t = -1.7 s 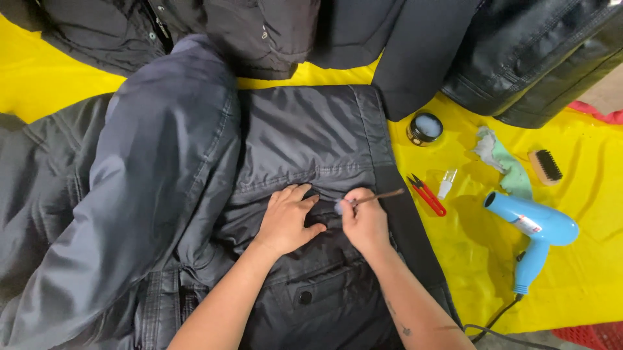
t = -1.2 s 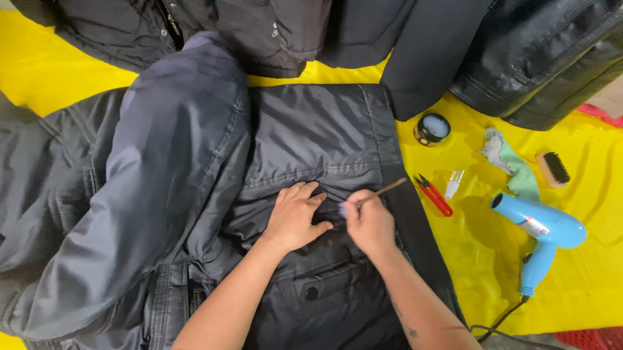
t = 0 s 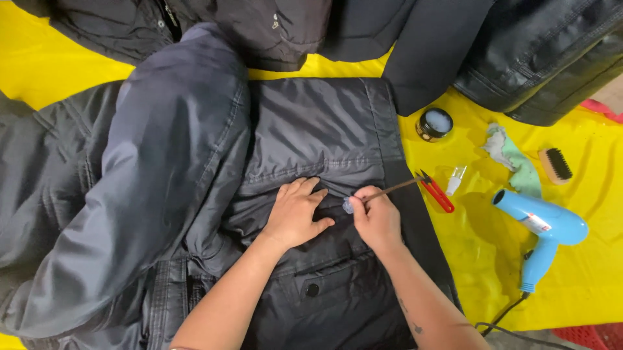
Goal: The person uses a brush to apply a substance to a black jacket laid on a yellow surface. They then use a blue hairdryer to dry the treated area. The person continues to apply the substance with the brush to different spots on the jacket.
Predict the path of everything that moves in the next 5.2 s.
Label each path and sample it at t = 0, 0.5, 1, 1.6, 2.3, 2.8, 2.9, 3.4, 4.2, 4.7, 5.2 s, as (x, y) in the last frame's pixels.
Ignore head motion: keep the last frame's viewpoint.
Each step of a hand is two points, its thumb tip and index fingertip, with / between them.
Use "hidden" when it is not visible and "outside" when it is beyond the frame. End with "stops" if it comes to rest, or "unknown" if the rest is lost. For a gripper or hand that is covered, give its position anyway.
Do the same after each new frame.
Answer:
thin wooden-handled brush: (382, 192) (379, 189) (380, 194) (392, 187) (364, 194) (377, 189) (352, 191) (365, 184) (345, 191) (344, 192) (319, 201)
left hand: (329, 223)/(324, 192) (329, 223)/(324, 192) (330, 224)/(327, 194) (331, 223)/(324, 192) (330, 223)/(328, 194) (332, 222)/(326, 194) (327, 219)/(325, 194) (329, 221)/(325, 194) (308, 179)/(309, 171) (311, 242)/(300, 208) (301, 248)/(288, 213)
right hand: (351, 199)/(358, 197) (349, 198)/(354, 196) (353, 196)/(361, 198) (369, 194)/(374, 196) (329, 201)/(336, 193) (341, 198)/(346, 191) (318, 209)/(324, 197) (331, 199)/(336, 192) (321, 206)/(327, 199) (320, 206)/(324, 200) (298, 218)/(302, 212)

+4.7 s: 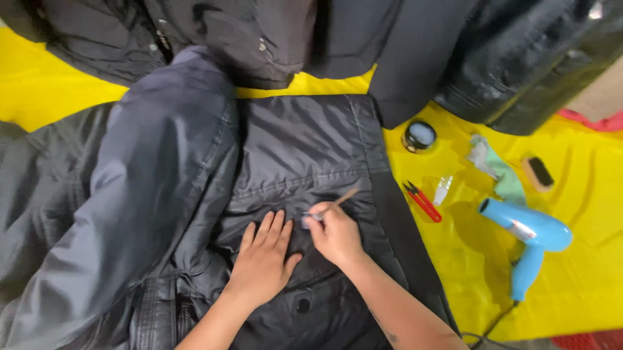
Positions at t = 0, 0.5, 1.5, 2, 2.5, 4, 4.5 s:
thin wooden-handled brush: (332, 205) (308, 214) (323, 222) (329, 209) (335, 194) (331, 208) (341, 200)
left hand: (300, 255)/(289, 222) (291, 261)/(277, 227) stops
right hand: (308, 219)/(313, 213) (287, 232)/(291, 225) (291, 235)/(291, 232) (305, 216)/(307, 214) (306, 212)/(309, 210) (305, 212)/(311, 210) (314, 206)/(320, 202)

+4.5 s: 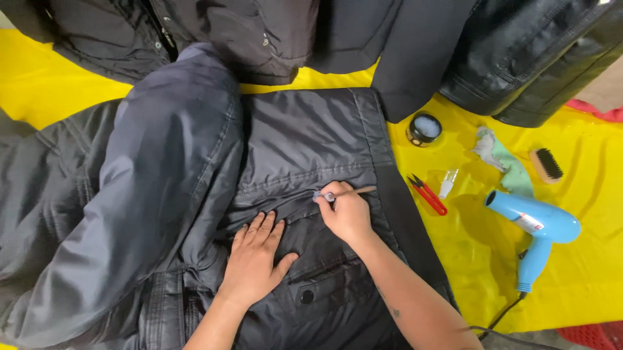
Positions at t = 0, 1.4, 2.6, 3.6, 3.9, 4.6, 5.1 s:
thin wooden-handled brush: (346, 193) (327, 222) (322, 209) (306, 217) (314, 222) (301, 227) (290, 222)
left hand: (295, 255)/(282, 222) (297, 254)/(281, 222) (296, 253)/(283, 223) (268, 251)/(260, 231) (269, 251)/(260, 231) (270, 252)/(259, 229) (277, 257)/(258, 227)
right hand: (318, 199)/(325, 196) (287, 232)/(291, 231) (293, 216)/(297, 213) (276, 244)/(279, 245) (279, 235)/(282, 236) (269, 230)/(270, 231) (263, 233)/(262, 230)

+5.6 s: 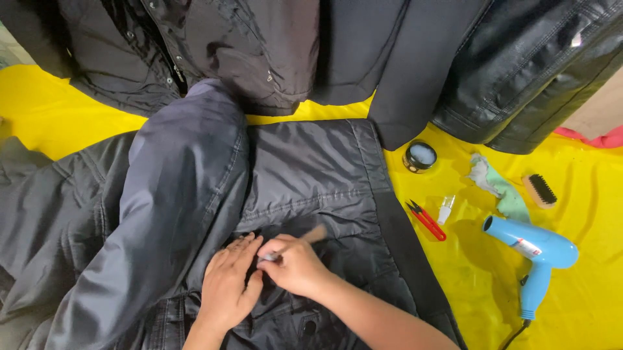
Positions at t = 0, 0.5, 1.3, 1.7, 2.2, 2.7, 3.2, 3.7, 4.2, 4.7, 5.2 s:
thin wooden-handled brush: (294, 245) (270, 280) (270, 253) (279, 238) (281, 232) (277, 227) (276, 225) (276, 227) (299, 225) (313, 230) (317, 245)
left hand: (258, 270)/(260, 238) (262, 266)/(259, 239) (253, 264)/(254, 235) (253, 265)/(254, 235) (249, 265)/(253, 235) (248, 270)/(252, 236) (249, 273)/(252, 235) (250, 274)/(252, 236) (258, 274)/(258, 241) (268, 274)/(263, 250) (262, 266)/(265, 260)
right hand: (262, 263)/(261, 257) (259, 288)/(270, 288) (250, 276)/(259, 279) (256, 269)/(261, 271) (254, 267)/(251, 266) (251, 274)/(255, 277) (249, 278)/(257, 278) (250, 280)/(259, 280) (257, 270)/(258, 269) (271, 247)/(272, 249) (278, 255)/(281, 251)

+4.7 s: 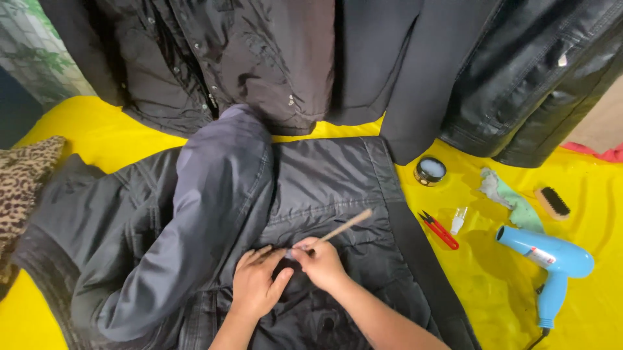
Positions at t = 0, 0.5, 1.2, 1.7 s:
thin wooden-handled brush: (330, 234) (334, 248) (326, 256) (335, 256)
right hand: (292, 248)/(293, 252) (298, 256)/(301, 255) (296, 286)/(297, 288) (308, 264)/(303, 266)

